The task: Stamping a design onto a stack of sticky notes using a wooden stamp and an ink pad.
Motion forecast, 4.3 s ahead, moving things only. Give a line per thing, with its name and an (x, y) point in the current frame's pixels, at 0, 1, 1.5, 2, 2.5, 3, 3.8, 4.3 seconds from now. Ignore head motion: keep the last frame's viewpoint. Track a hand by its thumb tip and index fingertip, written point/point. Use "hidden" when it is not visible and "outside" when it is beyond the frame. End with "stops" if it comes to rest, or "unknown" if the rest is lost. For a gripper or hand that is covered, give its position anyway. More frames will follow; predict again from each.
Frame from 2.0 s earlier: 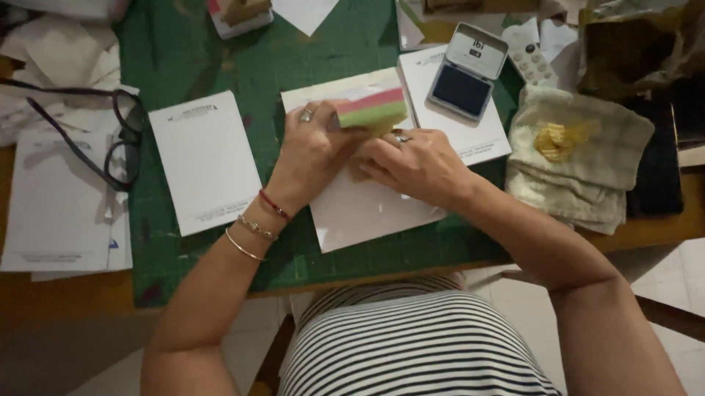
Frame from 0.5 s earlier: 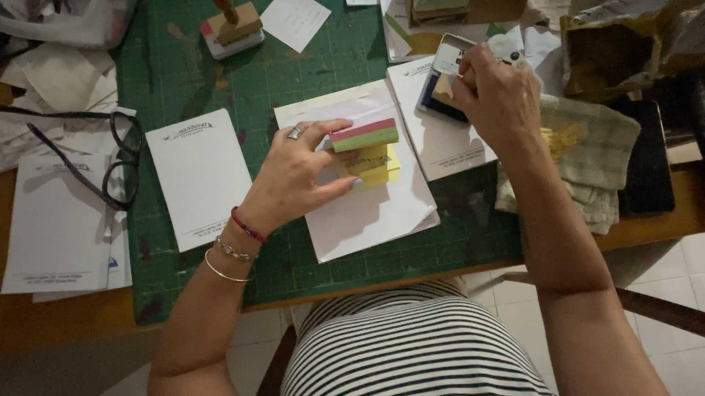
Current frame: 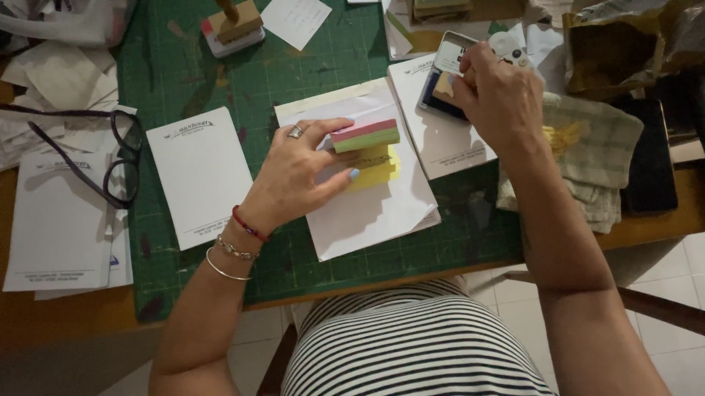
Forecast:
wooden rubber stamp: (452, 87) (463, 86) (463, 86) (463, 86) (450, 85) (447, 87) (399, 161) (367, 178)
pink, green and yellow sticky note stack: (366, 141) (365, 135) (365, 126) stops
left hand: (349, 174)/(358, 153) (347, 162)/(335, 166) (356, 167)/(353, 145) (346, 143)/(347, 135) (354, 148)/(349, 153) (347, 154)/(356, 141) (348, 159)/(359, 150) (350, 162)/(357, 152)
right hand: (457, 76)/(469, 66) (448, 79)/(470, 43) (384, 157)/(407, 137) (378, 152)/(412, 123) (457, 74)/(469, 64) (451, 77)/(465, 67) (406, 153)/(410, 139) (369, 178)/(381, 167)

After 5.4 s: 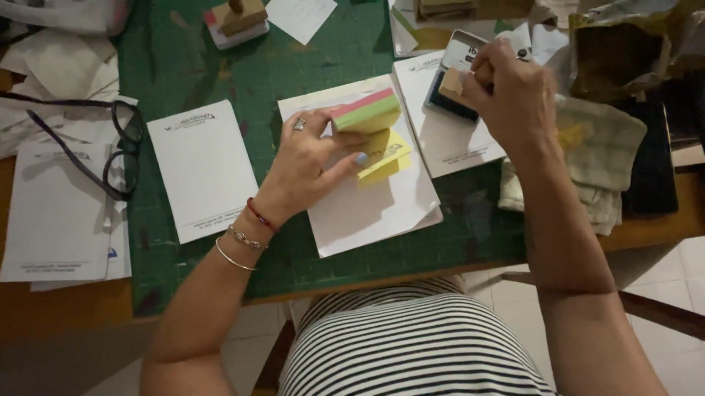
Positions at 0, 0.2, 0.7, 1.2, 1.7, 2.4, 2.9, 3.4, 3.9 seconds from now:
pink, green and yellow sticky note stack: (367, 120) (368, 119) (368, 119) (370, 127) (372, 130) (375, 138) stops
left hand: (360, 157)/(367, 138) (366, 177)/(363, 134) (358, 167)/(356, 142) (360, 174)/(366, 151) (369, 175)/(355, 146) (379, 188)/(346, 161) (379, 188)/(347, 159) (378, 182)/(350, 156) (368, 177)/(341, 180)

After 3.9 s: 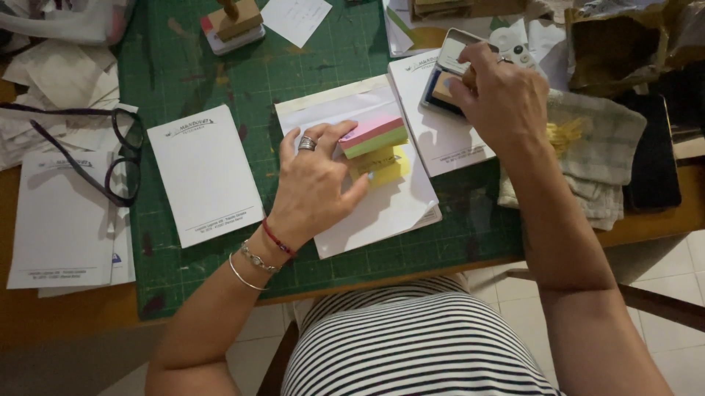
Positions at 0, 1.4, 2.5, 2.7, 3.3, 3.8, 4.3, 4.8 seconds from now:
wooden rubber stamp: (452, 85) (448, 86) (421, 133) (372, 173) (363, 177) (391, 167) (450, 85) (449, 81)
pink, green and yellow sticky note stack: (373, 141) (367, 118) (366, 112) (365, 113) (364, 111) (366, 121) stops
left hand: (366, 177)/(339, 181) (348, 139)/(352, 137) (361, 138)/(353, 136) (363, 142)/(358, 130) (359, 136)/(352, 130) (349, 139)/(355, 141) (369, 176)/(342, 158) (348, 145)/(359, 133)
right hand: (452, 79)/(467, 59) (454, 83)/(471, 68) (432, 114)/(440, 110) (380, 169)/(389, 158) (372, 168)/(385, 161) (402, 164)/(405, 154) (462, 76)/(475, 64) (459, 71)/(472, 67)

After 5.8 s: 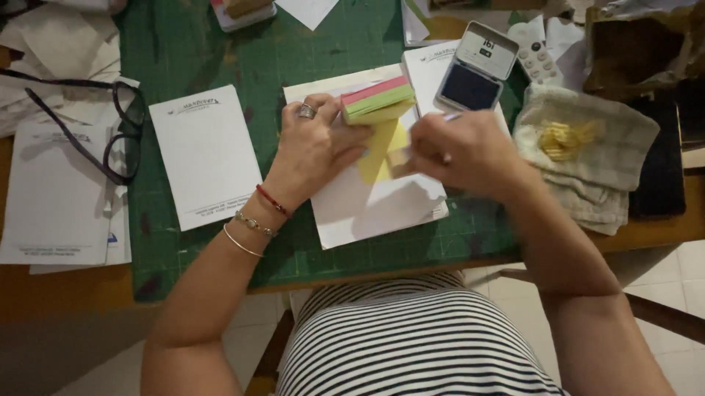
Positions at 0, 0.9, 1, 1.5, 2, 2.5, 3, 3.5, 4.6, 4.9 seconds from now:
wooden rubber stamp: (405, 161) (371, 165) (372, 166) (477, 72) (480, 82) stops
ridged potato chip: (580, 132) (580, 132) (580, 132) (580, 132) (580, 132) (580, 132) (575, 138) (572, 115) (606, 128) (642, 118)
left hand: (364, 151)/(370, 138) (364, 147)/(367, 139) (363, 146)/(371, 137) (353, 138)/(370, 125) (354, 140)/(372, 125) stops
right hand: (411, 157)/(416, 142) (377, 165)/(392, 155) (377, 163)/(389, 154) (490, 55)/(511, 52) (489, 64)/(525, 12) (586, 141)/(578, 116) (581, 142)/(579, 134) (579, 121)/(584, 114) (596, 139)/(613, 156) (627, 138)/(625, 131)

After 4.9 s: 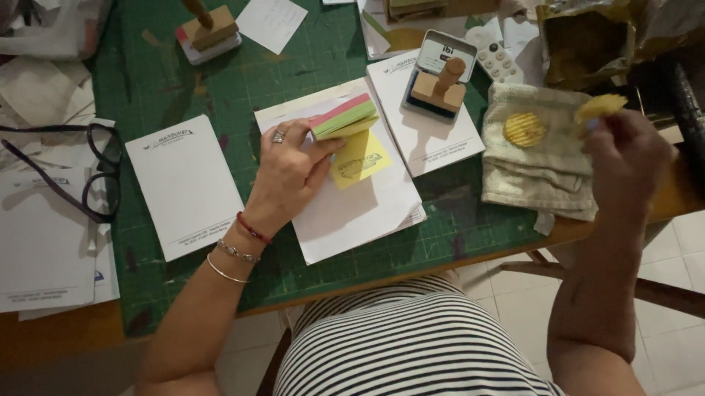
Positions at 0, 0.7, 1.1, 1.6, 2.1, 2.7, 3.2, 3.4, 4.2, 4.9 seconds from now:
pink, green and yellow sticky note stack: (344, 121) (348, 125) (347, 123) (346, 127) (347, 126) (347, 121) (348, 121) (348, 122) (353, 131) (358, 167)
left hand: (327, 158)/(341, 142) (332, 160)/(346, 144) (332, 163)/(346, 148) (331, 162)/(346, 147) (332, 160)/(344, 143) (333, 157)/(346, 139) (356, 188)/(347, 138) (347, 174)/(344, 150) (345, 164)/(344, 154) (351, 198)/(328, 133)

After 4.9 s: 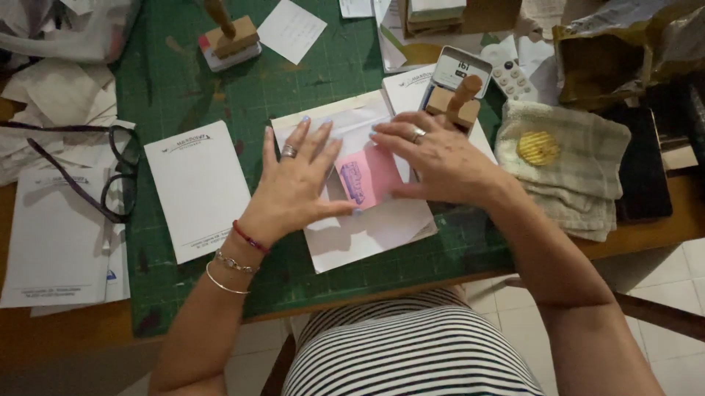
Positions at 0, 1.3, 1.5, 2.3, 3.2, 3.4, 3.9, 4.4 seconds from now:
pink, green and yellow sticky note stack: (368, 178) (349, 60) (341, 24) (347, 23) stops
pale green sticky note stack: (436, 11) (436, 11) (436, 11) (436, 11) (436, 11) (436, 11) outside hidden
left hand: (359, 209)/(339, 144) (310, 136)/(303, 100) (325, 146)/(328, 115) (331, 154)/(344, 135) (337, 157)/(350, 141) (337, 158)/(349, 142) (337, 159)/(350, 143) (364, 170)/(337, 114)
right hand: (391, 188)/(375, 141) (374, 101)/(339, 18) (361, 51)/outside outside (438, 13)/outside (431, 9)/outside (447, 1)/outside (407, 12)/outside

